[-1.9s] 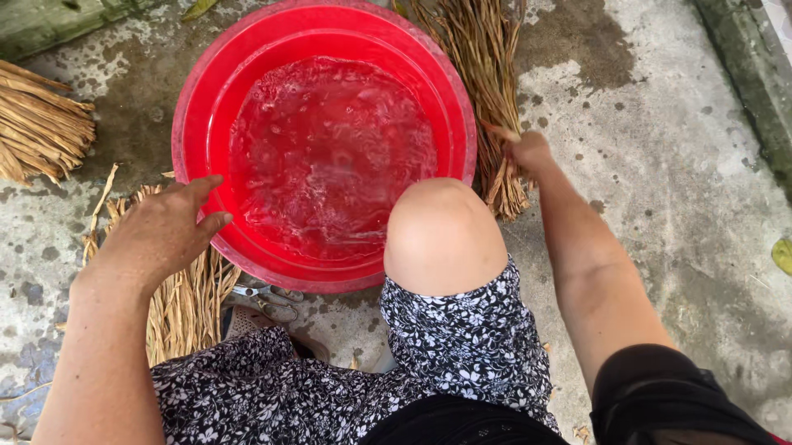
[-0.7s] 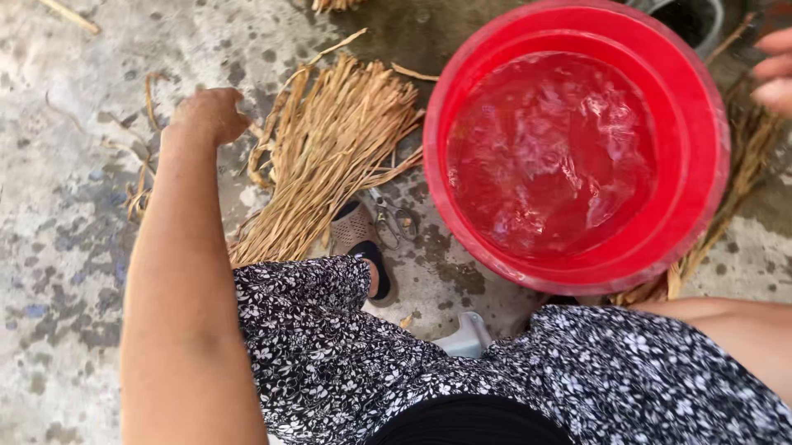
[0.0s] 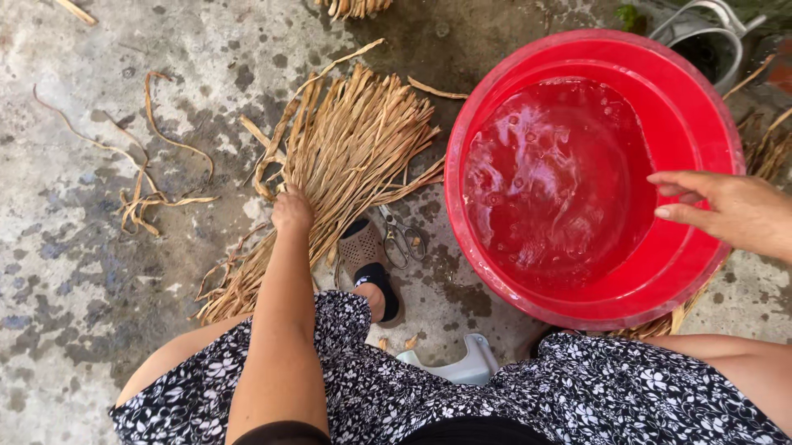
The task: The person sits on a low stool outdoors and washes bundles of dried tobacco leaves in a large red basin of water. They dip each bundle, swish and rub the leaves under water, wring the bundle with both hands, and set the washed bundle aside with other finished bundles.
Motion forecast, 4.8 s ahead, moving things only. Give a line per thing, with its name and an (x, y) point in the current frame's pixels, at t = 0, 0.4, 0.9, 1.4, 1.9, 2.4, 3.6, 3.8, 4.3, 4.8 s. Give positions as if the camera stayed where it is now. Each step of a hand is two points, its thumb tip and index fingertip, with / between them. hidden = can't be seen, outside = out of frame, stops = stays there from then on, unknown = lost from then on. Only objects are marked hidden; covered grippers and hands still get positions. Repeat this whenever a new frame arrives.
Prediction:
bundle of dried tobacco leaves: (301, 185) (298, 179) (259, 144) (261, 24) (516, 93) (776, 143) (579, 162) (579, 162) (579, 156) (538, 150)
left hand: (314, 206)/(290, 188) (305, 180)/(291, 189) (276, 160)/(270, 153) (288, 52)/(262, 39) (585, 150)/(596, 103) outside (474, 165)/(471, 140) (486, 201)/(458, 204) (528, 120)/(527, 115) (507, 184)/(502, 187)
right hand: (659, 214)/(658, 178) (662, 214)/(662, 179) (677, 216)/(676, 176) (684, 211)/(687, 167) (613, 207)/(756, 73) (720, 118)/(717, 108) (619, 211)/(625, 197) (580, 199)/(604, 196) (530, 198)/(528, 199) (515, 192)/(508, 206)

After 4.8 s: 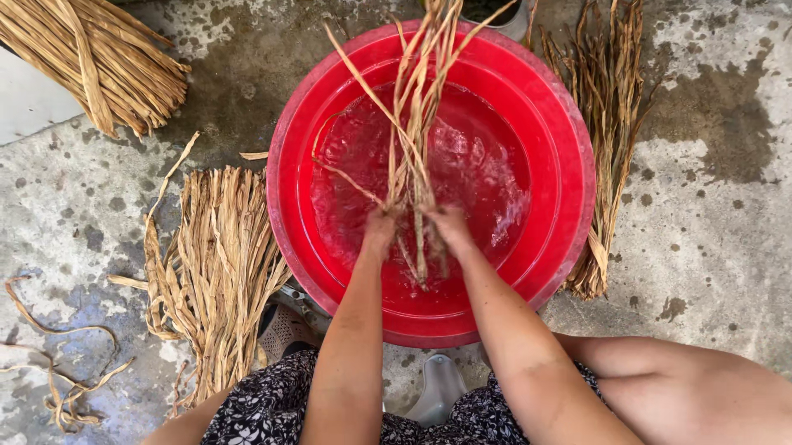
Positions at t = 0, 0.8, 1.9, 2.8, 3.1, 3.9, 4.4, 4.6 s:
bundle of dried tobacco leaves: (412, 155) (407, 157) (420, 170) (380, 159) (369, 172) (422, 183) (376, 193) (412, 192)
left hand: (404, 199)/(406, 200) (410, 199)/(447, 195) (431, 229)/(425, 221) (393, 185)/(412, 175) (351, 180)/(390, 167) (464, 249)/(461, 248) (368, 185)/(396, 179) (404, 190)/(427, 191)
right hand: (416, 203)/(421, 215) (410, 201)/(404, 209) (442, 179)/(444, 192) (386, 192)/(380, 200) (370, 205)/(365, 189) (411, 191)/(431, 185) (377, 196)/(371, 175) (399, 186)/(391, 168)

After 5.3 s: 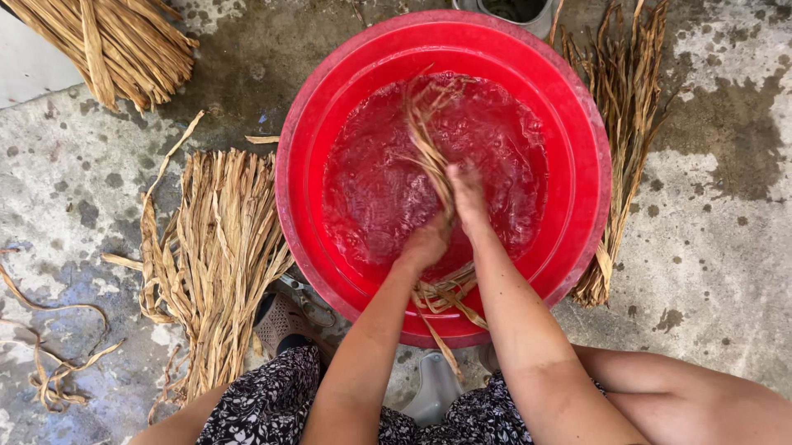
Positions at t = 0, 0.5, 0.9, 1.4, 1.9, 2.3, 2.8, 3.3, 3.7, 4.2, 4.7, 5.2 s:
bundle of dried tobacco leaves: (442, 198) (405, 222) (426, 216) (437, 230) (421, 237) (416, 245) (392, 188) (390, 159) (371, 173) (397, 159) (410, 163) (388, 152)
left hand: (447, 229)/(446, 205) (376, 177)/(404, 167) (415, 179)/(438, 183) (434, 189)/(439, 185) (410, 179)/(432, 182) (386, 166)/(422, 187) (333, 141)/(335, 159) (401, 166)/(415, 159) (359, 162)/(381, 157) (379, 151)/(401, 152) (385, 167)/(374, 175) (374, 182)/(396, 160)
right hand: (449, 163)/(463, 162) (377, 191)/(372, 190) (421, 177)/(418, 156) (440, 162)/(432, 177) (404, 167)/(394, 163) (386, 173)/(381, 178) (486, 159)/(474, 167) (387, 165)/(392, 143) (372, 181)/(373, 148) (398, 161)/(404, 131) (424, 204)/(446, 191) (367, 199)/(384, 164)

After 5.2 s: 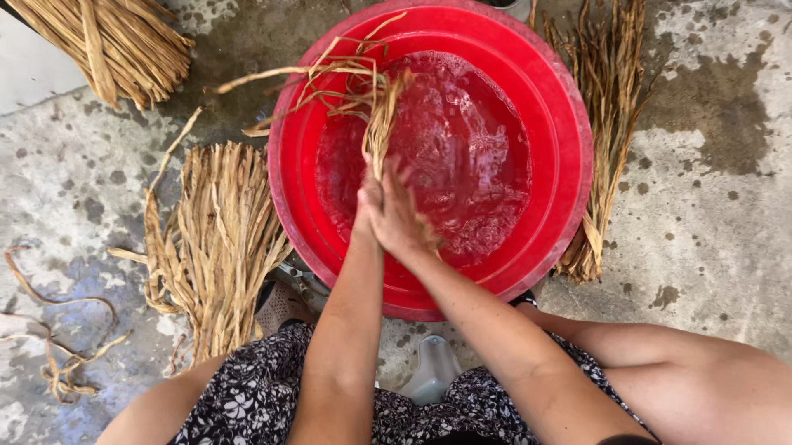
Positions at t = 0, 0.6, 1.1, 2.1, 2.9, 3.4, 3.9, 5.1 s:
bundle of dried tobacco leaves: (379, 136) (394, 129) (386, 133) (407, 147) (413, 156) (393, 180) (397, 197) (402, 177)
left hand: (366, 165)/(388, 145) (390, 149)/(411, 148) (377, 145)/(403, 150) (407, 162)/(428, 165) (395, 182)/(396, 180) (379, 140)/(384, 124) (368, 137)/(369, 125) (402, 226)/(399, 239)
right hand: (361, 183)/(376, 150) (391, 154)/(392, 139) (381, 155)/(392, 123) (418, 160)/(423, 138) (429, 187)/(430, 186) (418, 164)/(410, 168) (398, 196)/(390, 185) (390, 181)/(387, 205)

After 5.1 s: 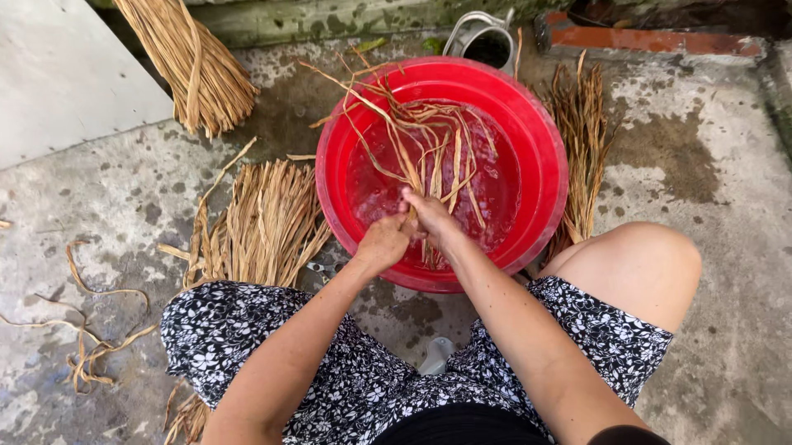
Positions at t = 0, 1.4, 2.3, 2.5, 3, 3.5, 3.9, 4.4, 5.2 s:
bundle of dried tobacco leaves: (418, 179) (418, 182) (363, 164) (373, 173) (382, 184) (405, 193) (341, 174) (352, 175) (400, 199)
left hand: (416, 220)/(413, 236) (391, 210)/(384, 225) (322, 178)/(335, 171) (376, 193)/(385, 192) (388, 209)/(391, 207) (407, 224)/(410, 235) (352, 189)/(366, 202) (374, 184)/(380, 188) (408, 222)/(407, 232)
right hand: (408, 186)/(405, 207) (395, 193)/(390, 196) (473, 173)/(468, 175) (413, 233)/(413, 236) (401, 213)/(396, 218) (412, 194)/(404, 198) (507, 154)/(501, 159) (447, 252)/(453, 257) (434, 186)/(427, 191)

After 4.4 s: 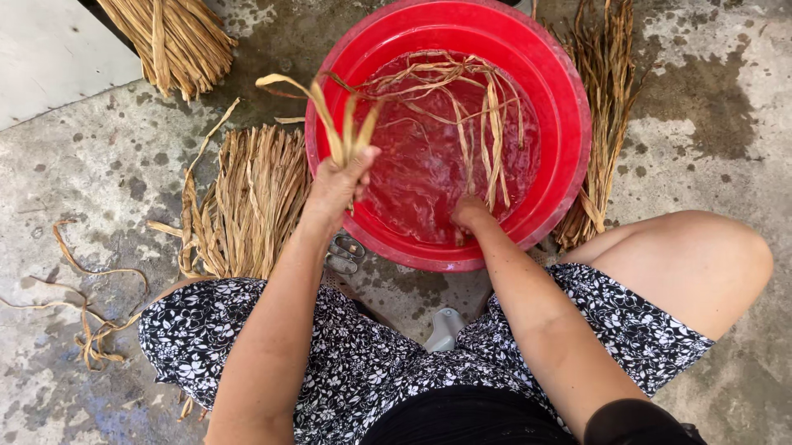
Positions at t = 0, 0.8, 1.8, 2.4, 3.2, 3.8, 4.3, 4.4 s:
bundle of dried tobacco leaves: (346, 138) (401, 166) (370, 150) (386, 164) (300, 129) (385, 157) (386, 159) (357, 149)
left hand: (371, 152)/(379, 156) (411, 193)/(410, 202) (387, 168)/(379, 161) (404, 198)/(395, 207) (323, 132)/(329, 123) (405, 180)/(400, 174) (394, 191)/(393, 209) (370, 181)/(372, 198)
right hand: (452, 217)/(459, 222) (438, 148)/(431, 154) (415, 152)/(406, 154) (455, 141)/(446, 148) (448, 198)/(453, 198) (435, 125)/(428, 129) (476, 130)/(463, 139) (494, 127)/(481, 134)

